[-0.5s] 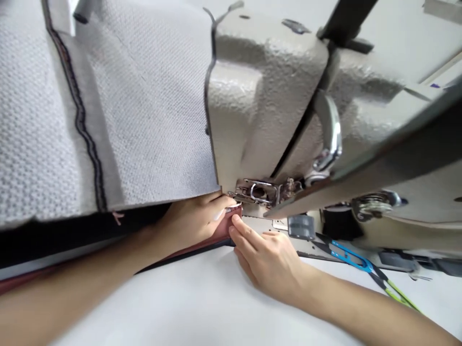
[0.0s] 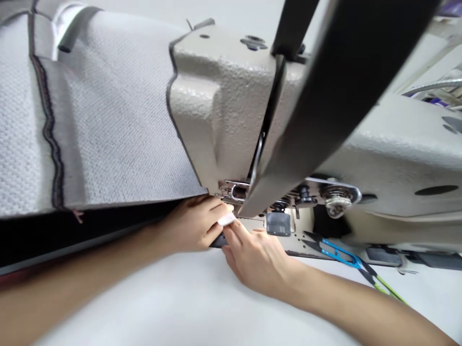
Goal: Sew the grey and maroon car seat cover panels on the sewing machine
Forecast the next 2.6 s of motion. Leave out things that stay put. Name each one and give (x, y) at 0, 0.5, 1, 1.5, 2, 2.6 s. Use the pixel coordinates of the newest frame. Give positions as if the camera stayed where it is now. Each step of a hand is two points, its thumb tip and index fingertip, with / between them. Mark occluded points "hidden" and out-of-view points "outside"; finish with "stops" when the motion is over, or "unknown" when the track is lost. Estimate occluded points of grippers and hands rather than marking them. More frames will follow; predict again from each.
grey and maroon car seat cover: (87, 144) (79, 138) (55, 141) (58, 126) (15, 128) (14, 129)
left hand: (219, 217)/(227, 219) (217, 213)/(223, 219) (205, 225)/(233, 227) (213, 207)/(227, 215) (210, 210)/(227, 216) (192, 184)/(190, 165)
right hand: (230, 248)/(226, 231) (221, 266)/(216, 234) (246, 223)/(237, 221) (244, 222)/(229, 212) unknown

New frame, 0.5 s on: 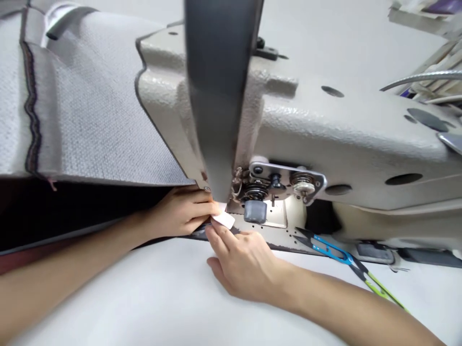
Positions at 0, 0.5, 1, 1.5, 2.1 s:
grey and maroon car seat cover: (76, 135) (54, 137) (58, 123) (19, 125) (19, 126)
left hand: (209, 209)/(215, 215) (197, 220)/(224, 223) (204, 203)/(219, 211) (203, 206)/(219, 212) (187, 181)/(186, 162)
right hand: (211, 260)/(208, 229) (237, 219)/(229, 217) (237, 219)/(223, 208) unknown

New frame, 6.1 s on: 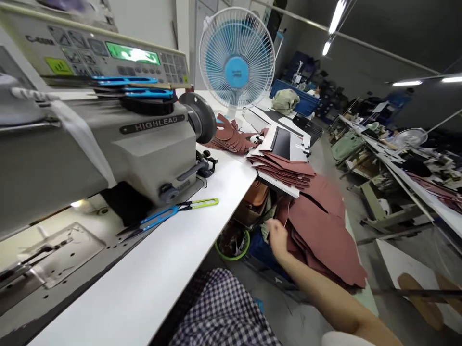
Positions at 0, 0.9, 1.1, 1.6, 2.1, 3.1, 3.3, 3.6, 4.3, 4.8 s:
right hand: (266, 219)/(263, 228) outside outside unknown

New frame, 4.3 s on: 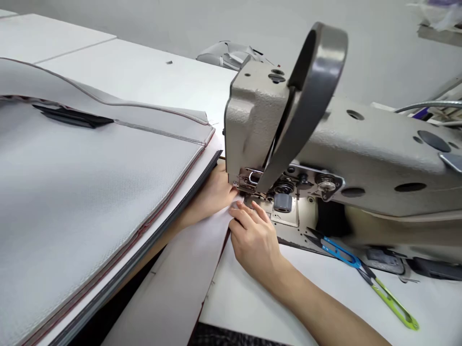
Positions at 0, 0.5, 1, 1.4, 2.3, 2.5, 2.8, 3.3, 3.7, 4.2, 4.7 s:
grey and maroon car seat cover: (87, 192) (89, 209) (103, 203) (144, 197) (63, 242) (63, 242) (63, 242) (63, 242) (63, 242) (104, 194) (98, 193)
long grey-backed fabric panel: (177, 284) (161, 334) (156, 342) (188, 311) (171, 304) (171, 304) (171, 304) (171, 304) (171, 304) (177, 295) (175, 293)
black elastic strap: hidden hidden hidden hidden (343, 220) (243, 305) (243, 307) (252, 324) (234, 237) (238, 203) (239, 197)
left hand: (237, 181)/(238, 190) (232, 231)/(239, 209) (217, 234)/(229, 233) (230, 219)/(235, 218) (251, 251)/(251, 227) (259, 246)/(262, 236) (248, 260)/(246, 266) (252, 281)/(260, 287) (236, 236)/(239, 240) (235, 195)/(237, 198) (229, 197)/(240, 199)
right hand: (239, 222)/(232, 229) (177, 339)/(174, 322) outside/(177, 317) (218, 317)/(207, 297) (333, 228)/(320, 227) (271, 342)/(248, 330) (264, 296)/(258, 300) (276, 278)/(276, 288) (253, 245)/(245, 234) (244, 233)/(227, 222) (247, 226)/(229, 217)

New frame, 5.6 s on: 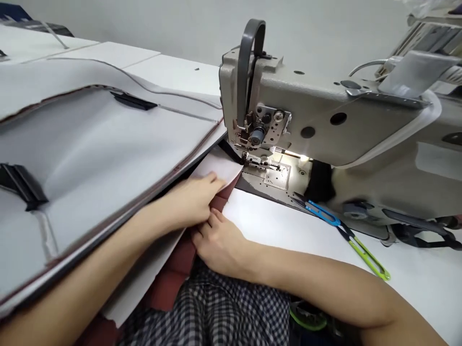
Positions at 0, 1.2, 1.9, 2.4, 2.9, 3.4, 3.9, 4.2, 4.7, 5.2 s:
grey and maroon car seat cover: (101, 173) (152, 127) (157, 123) (152, 123) (160, 121) (174, 114) (179, 101) (186, 98) (199, 121) (199, 121)
long grey-backed fabric panel: (166, 245) (178, 205) (185, 196) (182, 199) (185, 198) (217, 160) (221, 148) (222, 146) (223, 167) (223, 167)
left hand: (205, 200)/(224, 189) (220, 178)/(235, 175) (222, 170)/(236, 172) (220, 178)/(233, 180) (219, 180)/(231, 183) (220, 184)/(231, 184) (224, 173)/(227, 176) (224, 170)/(228, 177) (296, 192)/(297, 189) (305, 186)/(306, 191)
right hand: (196, 241)/(196, 231) (214, 206)/(211, 196) (221, 190)/(219, 190) (209, 220)/(207, 201) (204, 224)/(200, 208) (208, 220)/(204, 211) (214, 202)/(210, 193) (216, 199)/(212, 186) unknown

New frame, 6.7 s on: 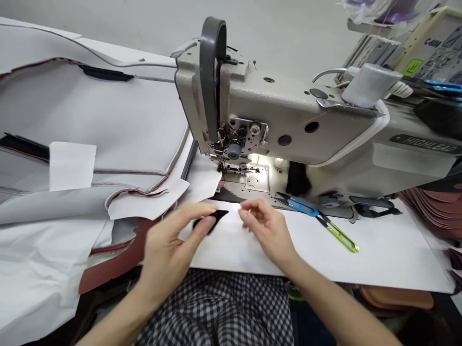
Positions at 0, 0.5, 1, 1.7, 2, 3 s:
grey and maroon car seat cover: (90, 149) (84, 144) (114, 135) (112, 129) (117, 130) (100, 99)
long grey-backed fabric panel: (202, 183) (200, 180) (199, 199) (199, 201) (199, 201) (197, 186)
black elastic strap: (211, 220) (207, 204) (213, 186) (214, 187) (215, 186) (216, 173)
left hand: (214, 220)/(218, 218) (192, 200)/(199, 206) (210, 181)/(206, 188) (209, 184)/(211, 188) (211, 186)/(215, 189) (208, 171)/(207, 175)
right hand: (241, 212)/(239, 210) (213, 207)/(211, 203) (217, 214)/(210, 207) (216, 211)/(214, 213) (217, 212)/(213, 211) (215, 194)/(207, 192)

